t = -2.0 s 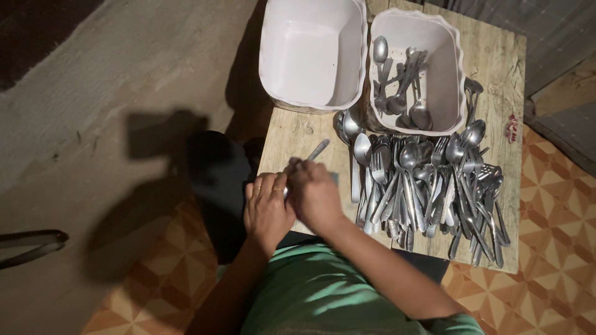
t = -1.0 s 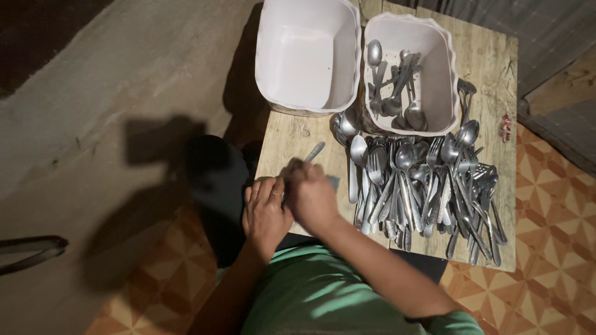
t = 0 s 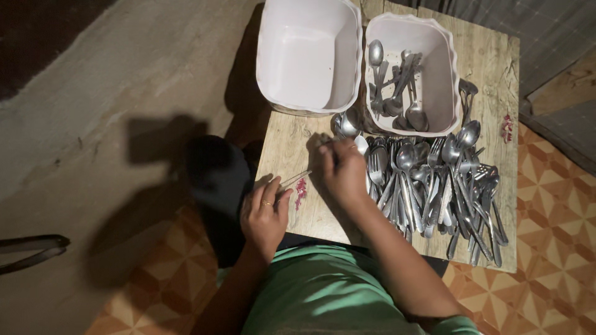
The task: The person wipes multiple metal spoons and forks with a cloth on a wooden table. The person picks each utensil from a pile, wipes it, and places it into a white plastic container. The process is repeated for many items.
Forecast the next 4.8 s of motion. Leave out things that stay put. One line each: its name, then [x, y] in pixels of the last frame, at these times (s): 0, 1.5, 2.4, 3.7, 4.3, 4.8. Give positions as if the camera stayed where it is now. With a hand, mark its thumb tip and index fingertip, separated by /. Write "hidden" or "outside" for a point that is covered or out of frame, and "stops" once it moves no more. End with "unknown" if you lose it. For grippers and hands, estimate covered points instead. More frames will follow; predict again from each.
grey and teal cloth: [323, 145] [314, 147] [306, 163] [323, 143] [312, 155] [340, 150]
metal spoon: [294, 179] [293, 178] [292, 180] [296, 176] [293, 180] [272, 193]
left hand: [289, 191]/[278, 179] [291, 195]/[279, 181] [289, 194]/[278, 181] [292, 194]/[279, 180] [292, 194]/[280, 182] [260, 212]/[253, 194]
right hand: [325, 149]/[329, 151] [310, 147]/[314, 150] [302, 180]/[301, 175] [317, 142]/[323, 152] [306, 155]/[311, 162] [301, 184]/[295, 160]

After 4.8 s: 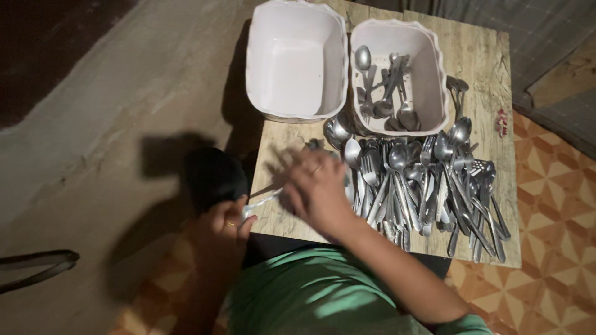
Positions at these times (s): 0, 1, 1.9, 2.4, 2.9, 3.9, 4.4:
grey and teal cloth: [315, 151] [315, 151] [315, 151] [315, 151] [315, 151] [319, 175] [318, 189]
metal spoon: [264, 201] [404, 171] hidden hidden hidden hidden hidden
metal spoon: hidden hidden hidden hidden [300, 162] [280, 176] [293, 155]
metal spoon: hidden hidden hidden hidden [302, 160] [280, 176] [293, 155]
left hand: [253, 220]/[245, 203] [286, 185]/[276, 167] [282, 182]/[274, 165] [283, 182]/[275, 166] [289, 198]/[277, 178] [269, 192]/[267, 190] [282, 170]/[277, 166]
right hand: [290, 191]/[284, 168] [404, 181]/[410, 176] [383, 89]/[398, 85] [388, 92]/[397, 96] [325, 184]/[323, 180] [312, 188]/[321, 177] [313, 223]/[323, 174]

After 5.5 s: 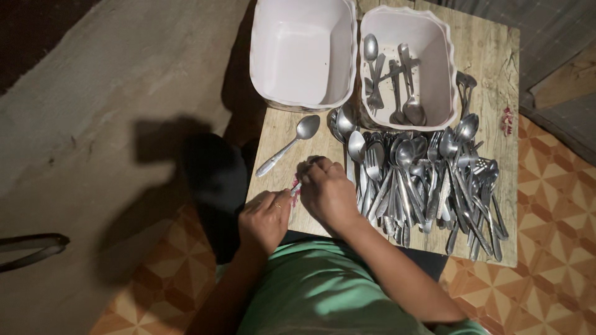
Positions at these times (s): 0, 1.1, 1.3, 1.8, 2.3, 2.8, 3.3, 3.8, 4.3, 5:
grey and teal cloth: [312, 165] [312, 157] [323, 144] [342, 170] [298, 171] [310, 154] [300, 185] [317, 204] [319, 187] [292, 178]
metal spoon: [296, 188] [297, 182] [298, 182] [279, 173] [291, 189] [295, 185] [287, 187] [298, 176] [294, 188] [302, 178]
left hand: [290, 197]/[288, 190] [293, 196]/[289, 189] [289, 202]/[287, 195] [270, 197]/[271, 193] [284, 199]/[286, 202] [285, 200]/[287, 201] [284, 197]/[286, 195] [290, 205]/[282, 188] [294, 204]/[283, 177] [289, 200]/[280, 190]
right hand: [306, 180]/[304, 171] [309, 159]/[312, 150] [323, 150]/[328, 141] [336, 170]/[341, 163] [303, 185]/[301, 169] [313, 157]/[313, 145] [294, 194]/[289, 187] [304, 195]/[300, 192] [315, 180]/[306, 167] [293, 193]/[292, 188]

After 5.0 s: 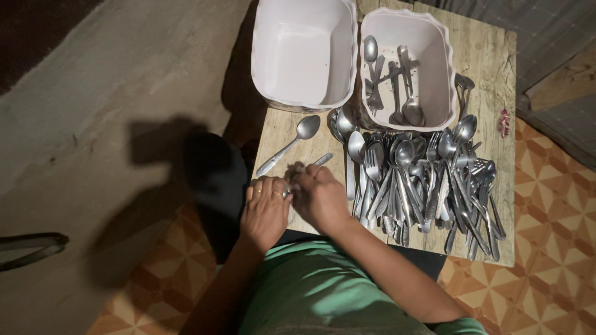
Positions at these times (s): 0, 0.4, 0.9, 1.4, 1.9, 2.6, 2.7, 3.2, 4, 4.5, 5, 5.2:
grey and teal cloth: [296, 174] [323, 151] [318, 167] [310, 175] [293, 178] [299, 167] [311, 155] [298, 169] [300, 169] [319, 155] [306, 168] [324, 151]
right hand: [296, 189]/[295, 184] [319, 150]/[325, 150] [315, 175]/[326, 160] [305, 195]/[305, 174] [289, 193]/[286, 177] [294, 184]/[295, 166] [305, 173]/[306, 161] [291, 192]/[291, 180] [292, 190]/[299, 165] [309, 172]/[312, 165] [302, 185]/[303, 178] [312, 167]/[320, 162]

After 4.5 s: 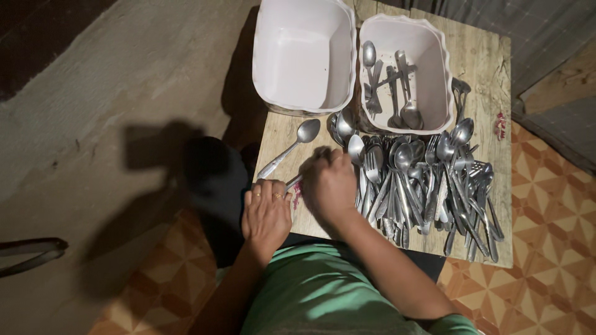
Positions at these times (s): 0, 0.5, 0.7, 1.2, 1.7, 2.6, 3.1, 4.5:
grey and teal cloth: [319, 156] [307, 170] [324, 153] [297, 174] [325, 153] [329, 148] [306, 168] [421, 176]
metal spoon: [297, 180] [299, 178] [298, 177] [304, 172] [298, 175] [297, 181] [295, 182] [414, 164]
left hand: [291, 196]/[283, 190] [290, 195]/[282, 190] [292, 194]/[283, 188] [286, 195]/[283, 188] [294, 194]/[283, 183] [273, 190]/[276, 190] [273, 190]/[277, 188] [281, 164]/[277, 156]
right hand: [310, 174]/[313, 167] [303, 187]/[304, 180] [313, 169]/[321, 164] [294, 191]/[296, 181] [320, 162]/[323, 159] [323, 154]/[327, 147] [303, 183]/[302, 175] [422, 178]/[431, 189]

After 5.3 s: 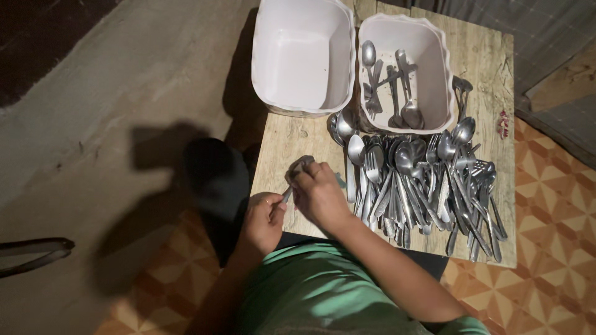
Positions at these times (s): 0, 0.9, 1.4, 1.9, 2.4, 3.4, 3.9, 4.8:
grey and teal cloth: [305, 169] [318, 142] [330, 157] [329, 154] [315, 145] [316, 150] [317, 155] [318, 182]
metal spoon: [288, 193] [288, 186] [286, 178] [293, 178] [294, 175] [294, 176] [295, 175] [285, 176]
left hand: [283, 206]/[282, 201] [280, 203]/[280, 199] [272, 198]/[269, 188] [297, 181]/[291, 175] [296, 180]/[291, 181] [296, 180]/[292, 179] [297, 178]/[293, 178] [282, 183]/[270, 177]
right hand: [297, 188]/[292, 177] [314, 145]/[314, 147] [326, 145]/[326, 149] [321, 153]/[324, 150] [310, 148]/[309, 148] [312, 153]/[311, 150] [315, 156]/[318, 155] [314, 191]/[309, 190]

